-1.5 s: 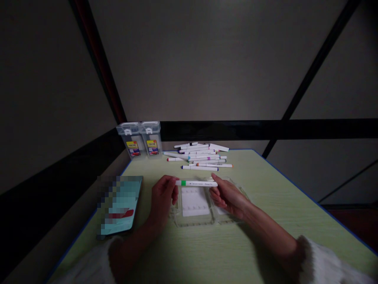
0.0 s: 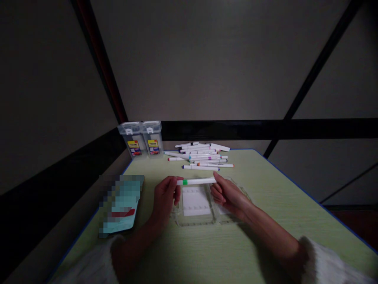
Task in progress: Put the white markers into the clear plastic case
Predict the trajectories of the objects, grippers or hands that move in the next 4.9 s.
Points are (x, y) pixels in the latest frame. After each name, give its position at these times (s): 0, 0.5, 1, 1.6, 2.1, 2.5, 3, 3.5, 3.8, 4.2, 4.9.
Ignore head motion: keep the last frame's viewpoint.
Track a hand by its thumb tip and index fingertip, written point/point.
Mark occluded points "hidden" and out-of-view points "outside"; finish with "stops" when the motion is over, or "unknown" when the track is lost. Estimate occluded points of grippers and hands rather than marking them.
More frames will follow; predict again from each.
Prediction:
right hand: (212, 172)/(221, 192) (211, 173)/(219, 191) (210, 175)/(215, 190) (215, 170)/(222, 190) (213, 173)/(217, 190) (211, 174)/(214, 190) (210, 175)/(213, 188) (215, 170)/(221, 190) (213, 172)/(221, 191) (211, 175)/(214, 191) (209, 177)/(212, 188)

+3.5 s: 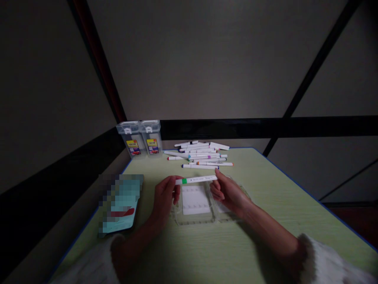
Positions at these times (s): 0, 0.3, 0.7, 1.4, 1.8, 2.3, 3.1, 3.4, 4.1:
right hand: (214, 169)/(220, 189) (212, 171)/(220, 190) (210, 174)/(214, 190) (208, 176)/(212, 187) (213, 170)/(222, 191) (209, 174)/(213, 187) (210, 173)/(216, 189) (213, 170)/(222, 191) (209, 177)/(213, 186)

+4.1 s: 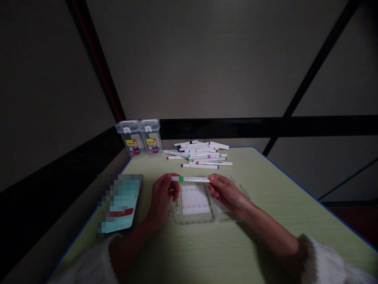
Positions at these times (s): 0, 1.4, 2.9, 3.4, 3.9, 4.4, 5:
right hand: (208, 176)/(213, 186) (209, 174)/(214, 192) (211, 173)/(221, 192) (208, 176)/(215, 190) (210, 172)/(218, 190) (207, 175)/(213, 189) (207, 176)/(215, 187)

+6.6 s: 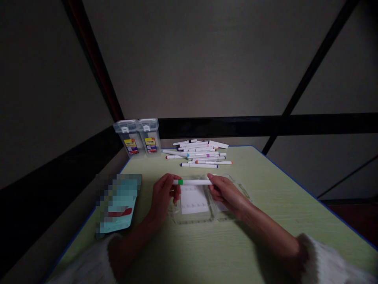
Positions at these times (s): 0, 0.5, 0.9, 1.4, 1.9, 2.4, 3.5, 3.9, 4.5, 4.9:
left hand: (175, 176)/(180, 181) (173, 175)/(178, 181) (175, 175)/(179, 180) (174, 175)/(178, 182) (174, 174)/(176, 181) (172, 173)/(172, 180) (169, 171)/(174, 174) (174, 173)/(174, 178) (180, 177)/(171, 185) (172, 171)/(172, 184)
right hand: (207, 174)/(215, 190) (205, 178)/(214, 186) (207, 174)/(214, 193) (205, 178)/(213, 188) (205, 177)/(210, 189) (201, 184)/(199, 188) (200, 187)/(203, 199) (202, 183)/(206, 196) (202, 185)/(197, 185) (200, 188)/(195, 186)

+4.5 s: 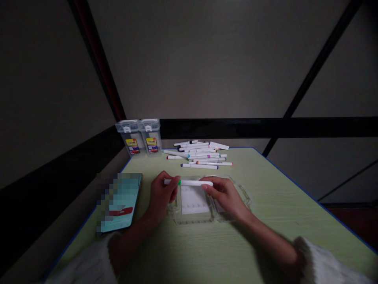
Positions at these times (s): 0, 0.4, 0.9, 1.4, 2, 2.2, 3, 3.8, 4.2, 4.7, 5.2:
white marker with green band: (189, 183) (188, 185) (186, 182) (186, 182) (186, 182) (186, 182) (190, 182) (188, 185) (184, 187) (181, 193) (181, 203)
left hand: (181, 177)/(172, 185) (172, 171)/(173, 184) (174, 173)/(172, 181) (174, 173)/(170, 177) (174, 174)/(171, 175) (174, 175)/(171, 175) (179, 177)/(172, 174) (177, 173)/(174, 183) (174, 173)/(172, 179) (176, 175)/(171, 178) (176, 176)/(175, 178)
right hand: (202, 185)/(197, 185) (201, 189)/(195, 186) (202, 182)/(196, 185) (201, 187)/(195, 188) (202, 184)/(198, 186) (201, 184)/(198, 187) (201, 186)/(199, 186) (202, 183)/(205, 200) (196, 197)/(195, 194) (193, 218)/(181, 214) (186, 236)/(177, 220)

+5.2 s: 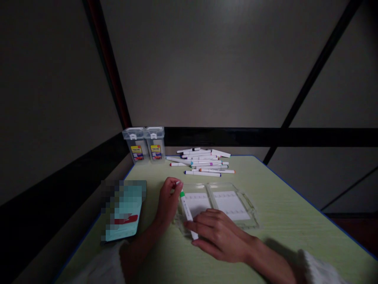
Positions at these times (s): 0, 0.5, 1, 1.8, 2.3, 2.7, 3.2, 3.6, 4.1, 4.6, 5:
left hand: (181, 183)/(181, 185) (185, 189)/(185, 182) (186, 193)/(186, 185) (186, 195)/(187, 188) (181, 191)/(186, 190) stops
right hand: (194, 244)/(183, 228) (191, 243)/(185, 228) (191, 240)/(185, 227) (192, 236)/(182, 225) stops

